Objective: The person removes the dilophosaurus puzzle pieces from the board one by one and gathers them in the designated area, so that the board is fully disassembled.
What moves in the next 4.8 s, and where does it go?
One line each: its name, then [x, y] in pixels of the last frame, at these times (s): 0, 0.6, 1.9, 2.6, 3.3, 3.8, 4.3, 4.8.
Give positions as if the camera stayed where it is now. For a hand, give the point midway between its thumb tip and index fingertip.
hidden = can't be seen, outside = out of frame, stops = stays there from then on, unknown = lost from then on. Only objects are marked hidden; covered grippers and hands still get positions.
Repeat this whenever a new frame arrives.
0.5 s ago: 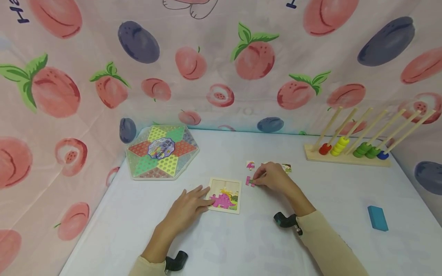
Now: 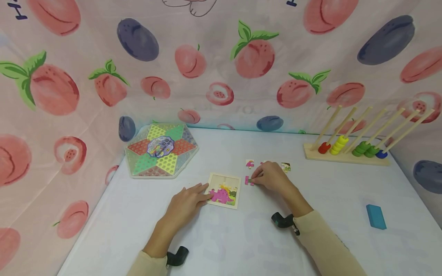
right hand: [252, 180] [252, 182] [229, 179] [223, 185] stops

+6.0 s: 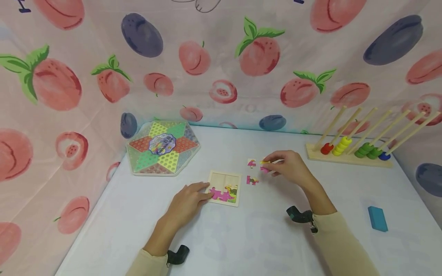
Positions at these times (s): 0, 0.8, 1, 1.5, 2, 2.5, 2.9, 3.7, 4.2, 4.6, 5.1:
pink and yellow puzzle piece: [265, 166] [268, 181] stops
right hand: [264, 164] [270, 179] [270, 179] [270, 178] [270, 179] [270, 179] [270, 179] [270, 180] [271, 180] [259, 176] [235, 183]

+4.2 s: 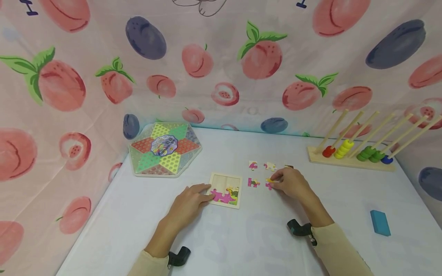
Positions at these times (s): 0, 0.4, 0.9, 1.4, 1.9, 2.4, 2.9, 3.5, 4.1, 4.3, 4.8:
yellow and green puzzle piece: [233, 192] [233, 192] [233, 192] [233, 192] [233, 191] [232, 190] [233, 190] [232, 188] [254, 164] [269, 159] [293, 169]
right hand: [272, 183] [260, 178] [237, 185] [230, 193] [230, 193] [231, 192] [231, 193] [233, 188] [256, 165] [270, 161] [297, 170]

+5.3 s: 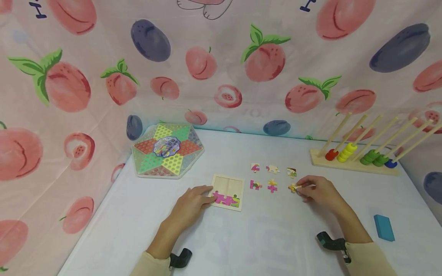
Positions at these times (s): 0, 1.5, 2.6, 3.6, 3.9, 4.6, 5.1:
right hand: [297, 188] [295, 189] [258, 173] [218, 194] stops

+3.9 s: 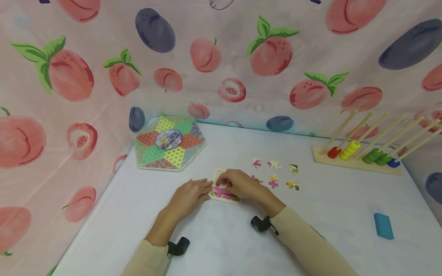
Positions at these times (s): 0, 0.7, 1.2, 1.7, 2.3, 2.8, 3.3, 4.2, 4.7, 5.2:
pink and green corner puzzle piece: [217, 192] [218, 191] [219, 191] [221, 188] [260, 168] [261, 188] [257, 198] stops
right hand: [220, 189] [221, 189] [221, 189] [224, 184] [260, 165] [260, 185] [255, 196] [255, 197] [253, 194] [234, 187]

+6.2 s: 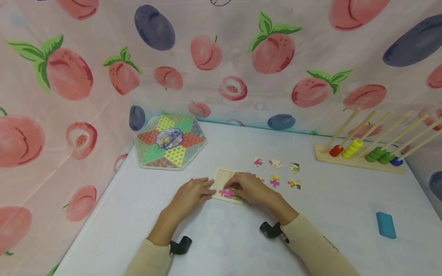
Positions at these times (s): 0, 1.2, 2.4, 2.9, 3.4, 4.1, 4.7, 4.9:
mostly pink puzzle piece: [227, 193] [227, 193] [228, 191] [229, 190] [235, 181] [273, 181] [275, 196] [274, 197]
right hand: [228, 191] [227, 191] [227, 192] [228, 193] [237, 181] [271, 180] [278, 197] [277, 198]

